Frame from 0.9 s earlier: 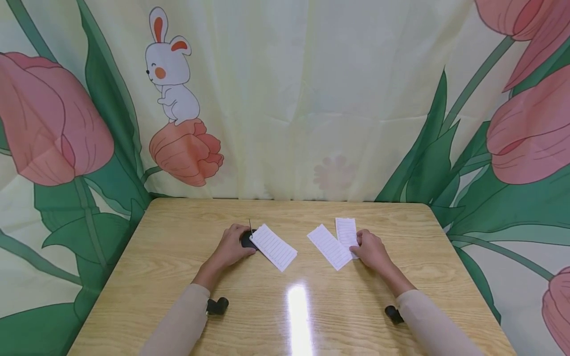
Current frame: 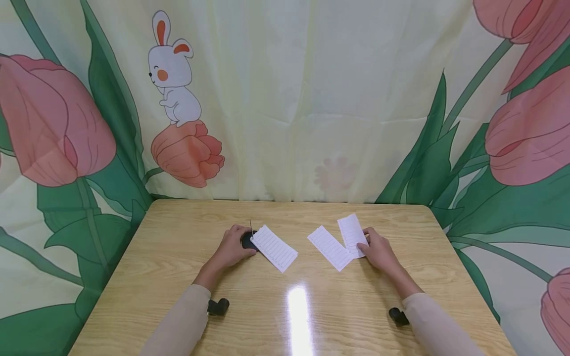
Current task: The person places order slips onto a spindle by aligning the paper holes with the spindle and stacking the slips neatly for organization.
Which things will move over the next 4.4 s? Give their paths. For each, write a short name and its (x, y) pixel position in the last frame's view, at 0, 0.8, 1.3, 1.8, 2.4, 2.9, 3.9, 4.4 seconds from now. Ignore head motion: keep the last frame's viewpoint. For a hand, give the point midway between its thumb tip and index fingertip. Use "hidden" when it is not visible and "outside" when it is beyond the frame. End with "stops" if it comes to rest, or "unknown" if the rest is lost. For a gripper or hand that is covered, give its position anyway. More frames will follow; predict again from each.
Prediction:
white lined order slip: (354, 235) (358, 226) (353, 221) (341, 217) (328, 217) (315, 220) (296, 222) (285, 220)
left hand: (256, 241) (256, 241) (254, 236) (251, 223) (264, 206) (282, 208) (274, 211) (262, 209)
right hand: (364, 240) (372, 230) (367, 225) (356, 219) (343, 219) (330, 223) (310, 225) (298, 223)

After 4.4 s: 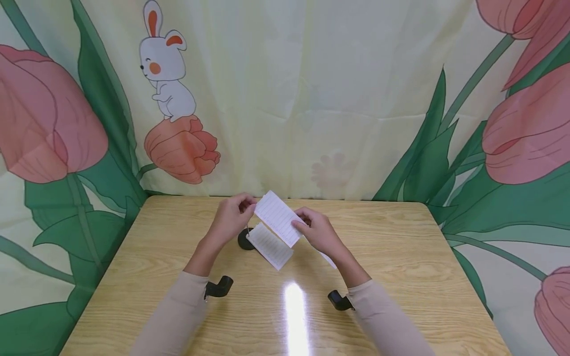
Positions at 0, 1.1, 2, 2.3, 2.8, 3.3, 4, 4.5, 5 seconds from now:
white lined order slip: (281, 219) (270, 220) (270, 222) (270, 224) (269, 226) (269, 229) (269, 240) (269, 243) (269, 246)
left hand: (258, 207) (248, 212) (247, 214) (247, 214) (247, 214) (248, 219) (250, 229) (251, 232) (251, 234)
right hand: (294, 221) (285, 222) (284, 224) (284, 225) (283, 227) (283, 232) (283, 242) stops

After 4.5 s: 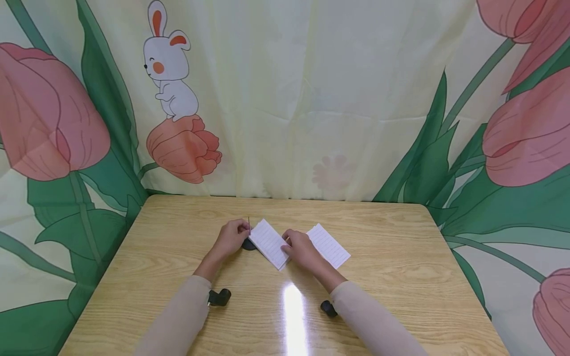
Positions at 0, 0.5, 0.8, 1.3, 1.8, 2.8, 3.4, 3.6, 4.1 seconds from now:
right hand: (284, 244) (284, 246) (284, 246) (286, 245) (292, 243) (337, 244) (344, 252) stops

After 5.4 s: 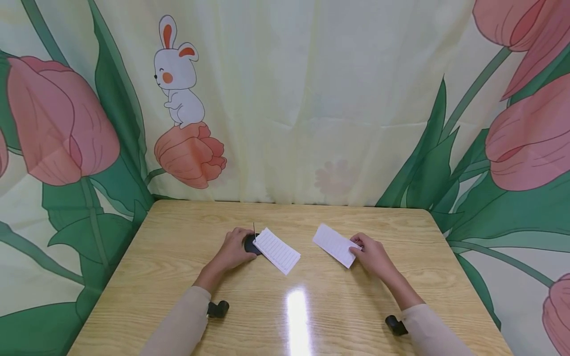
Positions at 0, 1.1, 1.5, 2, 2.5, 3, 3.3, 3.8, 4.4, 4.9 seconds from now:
white lined order slip: (337, 245) (317, 221) (307, 217) (292, 215) (283, 217) (280, 220) (279, 221) stops
left hand: (258, 245) (252, 224) (256, 213) (260, 207) (261, 209) (258, 212) (258, 214) stops
right hand: (355, 247) (336, 223) (326, 219) (311, 218) (302, 219) (298, 222) (298, 224) (298, 226) stops

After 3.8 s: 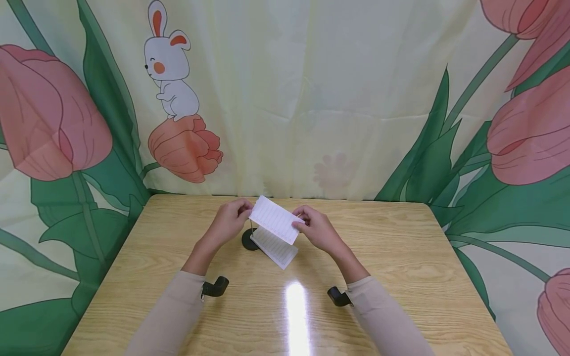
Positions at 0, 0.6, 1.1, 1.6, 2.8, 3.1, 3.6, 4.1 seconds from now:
white lined order slip: (276, 220) (276, 220) (276, 221) (276, 223) (273, 238) (273, 243) stops
left hand: (254, 212) (254, 213) (255, 213) (254, 214) (254, 227) (255, 230) stops
right hand: (295, 221) (295, 222) (294, 224) (293, 226) (290, 242) (291, 245) stops

